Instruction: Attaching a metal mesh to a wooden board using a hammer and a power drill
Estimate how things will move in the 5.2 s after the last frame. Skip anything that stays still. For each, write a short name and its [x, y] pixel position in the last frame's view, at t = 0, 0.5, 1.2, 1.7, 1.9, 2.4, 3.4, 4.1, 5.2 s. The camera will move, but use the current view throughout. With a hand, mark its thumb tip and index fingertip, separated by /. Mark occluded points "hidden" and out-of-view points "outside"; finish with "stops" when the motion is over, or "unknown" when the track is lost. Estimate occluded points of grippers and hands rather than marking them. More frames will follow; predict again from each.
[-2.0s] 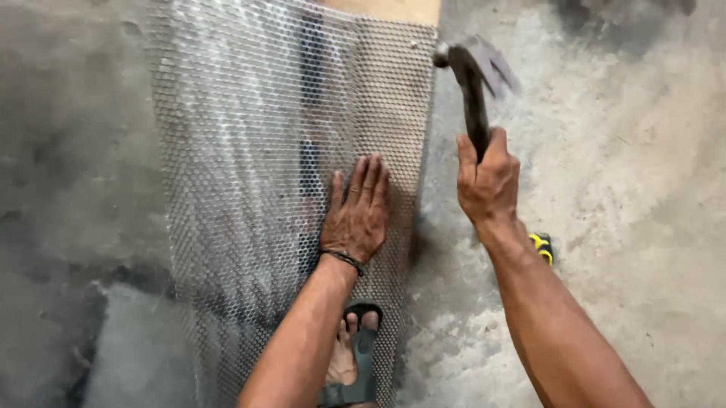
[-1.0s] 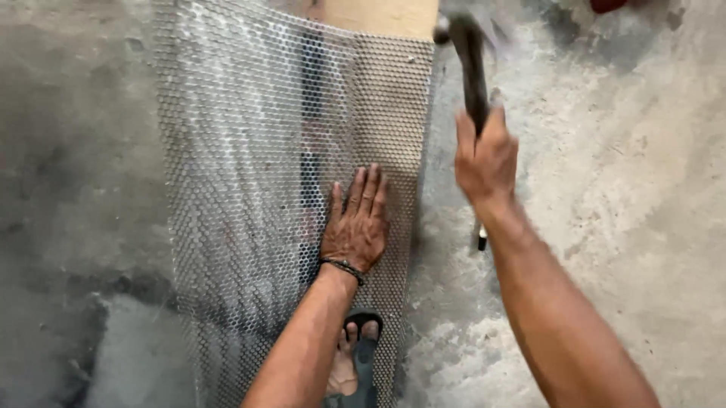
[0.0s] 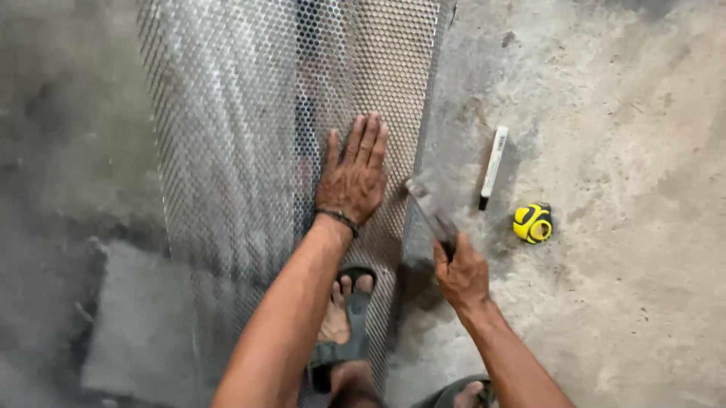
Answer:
claw hammer with dark handle: [437, 219] [459, 177] [499, 203] [514, 309] [492, 401] outside outside outside outside
left hand: [382, 166]/[384, 127] [290, 287]/[275, 253] outside/[304, 402] outside/[402, 347] [413, 407]/[413, 347] [410, 407]/[416, 397] outside/[397, 336] outside/[401, 340] outside/[404, 338]
right hand: [437, 243]/[453, 238] [484, 201]/[494, 195] [492, 207]/[504, 224] [509, 323]/[519, 321] outside outside outside outside outside

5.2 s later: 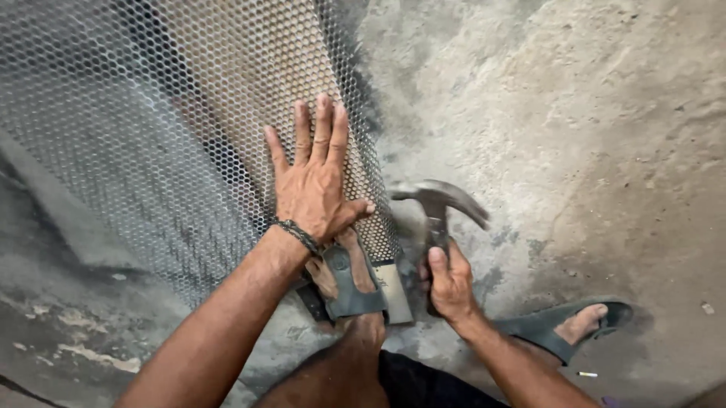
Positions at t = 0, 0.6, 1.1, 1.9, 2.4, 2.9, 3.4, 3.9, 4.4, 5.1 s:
claw hammer with dark handle: [437, 229] [426, 237] [433, 255] [404, 103] [398, 125] [389, 167] [398, 180] [401, 192] [404, 197] [396, 212]
left hand: [372, 210]/[339, 109] [373, 208]/[339, 107] [370, 207]/[334, 104] [350, 172]/[309, 59] [342, 153]/[300, 48] [345, 154]/[299, 44] [342, 155]/[300, 39] [338, 156]/[296, 40] [336, 158]/[297, 40] [331, 165]/[300, 52]
right hand: [435, 251]/[425, 250] [427, 260]/[420, 269] [435, 274]/[423, 274] [403, 139]/[391, 140] [394, 161]/[383, 166] [389, 195]/[381, 190] [400, 207]/[391, 211] [405, 218]/[398, 226] [409, 223]/[401, 232] [401, 236]/[394, 248]

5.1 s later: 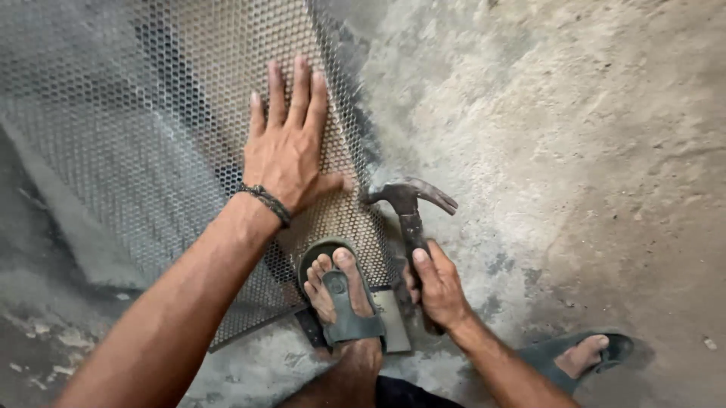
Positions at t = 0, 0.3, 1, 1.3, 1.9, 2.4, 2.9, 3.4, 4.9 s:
claw hammer with dark handle: [412, 229] [405, 225] [412, 245] [425, 254] [438, 238] [414, 131] [414, 147] [387, 56] [375, 61]
left hand: [346, 183]/[316, 74] [345, 191]/[306, 77] [345, 192]/[305, 79] [342, 191]/[301, 81] [348, 190]/[302, 84] [350, 175]/[306, 91] [349, 174]/[310, 88] [344, 169]/[308, 83] [333, 81]/outside
right hand: [418, 254]/[410, 266] [408, 250]/[401, 258] [419, 266]/[408, 272] [431, 277]/[417, 282] [439, 271]/[440, 265] [407, 169]/[419, 177] [401, 181]/[415, 165] [381, 103]/[406, 94] [372, 103]/[367, 122]

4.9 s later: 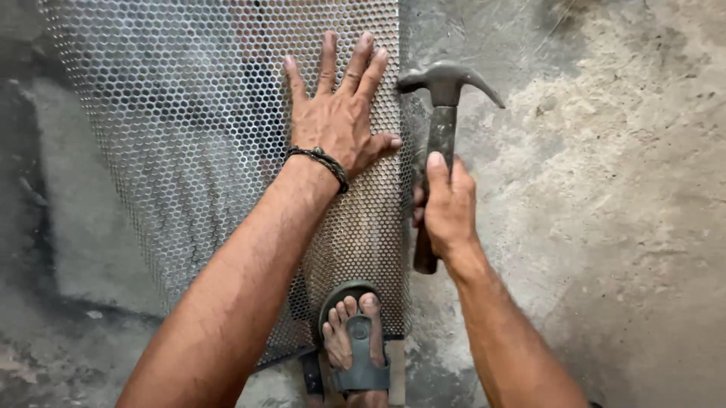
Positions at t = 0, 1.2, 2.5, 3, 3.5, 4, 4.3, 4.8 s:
claw hammer with dark handle: [442, 128] [441, 163] [436, 119] [434, 111] [441, 73] [440, 51] [453, 40] [457, 123]
left hand: [396, 139]/[381, 52] [395, 140]/[376, 50] [389, 157]/[351, 50] [388, 149]/[350, 43] [376, 148]/[347, 60] [385, 143]/[346, 59] [390, 148]/[349, 60] [391, 168]/[349, 64]
right hand: [434, 159]/[424, 175] [434, 191]/[425, 208] [439, 151]/[460, 152] [437, 147]/[458, 148] [448, 108]/[464, 119] [446, 95]/[467, 104] [455, 84]/[471, 93] [454, 162]/[465, 168]

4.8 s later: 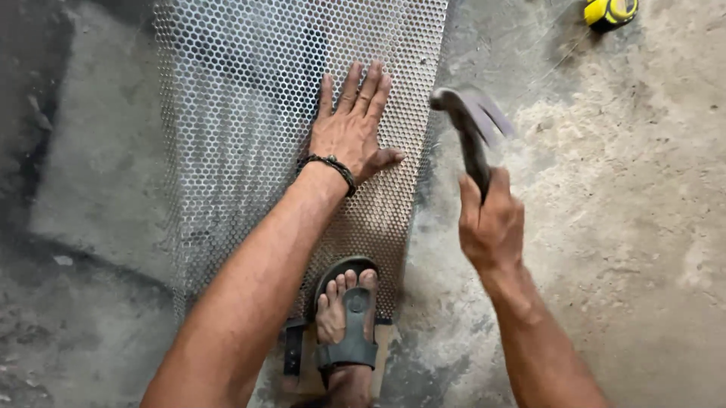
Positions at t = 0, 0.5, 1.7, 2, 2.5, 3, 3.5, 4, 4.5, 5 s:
claw hammer with dark handle: [473, 145] [461, 142] [440, 184] [447, 217] [412, 285] [412, 273] [415, 250] [414, 225] [413, 213] [423, 197]
left hand: [412, 172]/[385, 78] [396, 148]/[383, 84] [368, 144]/[361, 93] [221, 155]/[112, 136] [206, 215]/[115, 214] [216, 220]/[124, 220] [216, 223]/[113, 226] [216, 222]/[118, 225] [215, 222]/[115, 222] [216, 219]/[115, 217]
right hand: [466, 177]/[472, 185] [460, 177]/[474, 186] [441, 210]/[458, 214] [451, 247]/[466, 241] [431, 300]/[435, 286] [430, 288]/[429, 269] [439, 266]/[434, 251] [426, 250]/[439, 242] [419, 237]/[426, 219] [427, 228]/[434, 209]

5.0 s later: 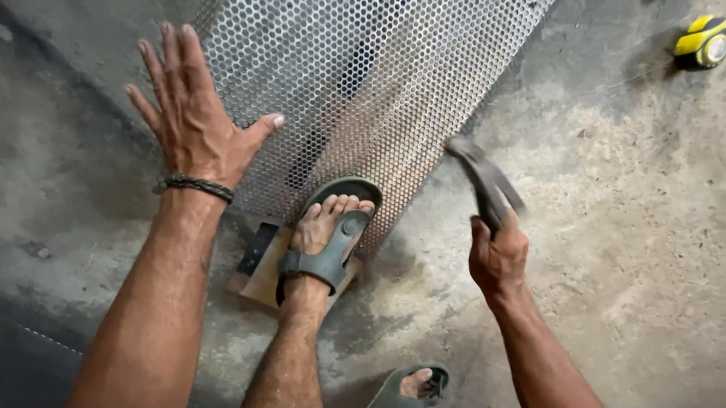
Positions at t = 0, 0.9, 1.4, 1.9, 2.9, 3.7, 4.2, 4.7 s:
claw hammer with dark handle: [488, 190] [490, 155] [503, 135] [531, 100] [609, 11] outside outside outside
left hand: [276, 109]/[189, 37] [273, 114]/[193, 32] [271, 112]/[193, 22] [269, 108]/[189, 7] outside outside outside outside
right hand: [479, 219]/[490, 206] [481, 184]/[491, 195] [491, 162]/[501, 179] [515, 128]/[525, 145] [588, 26]/[583, 51] outside outside outside

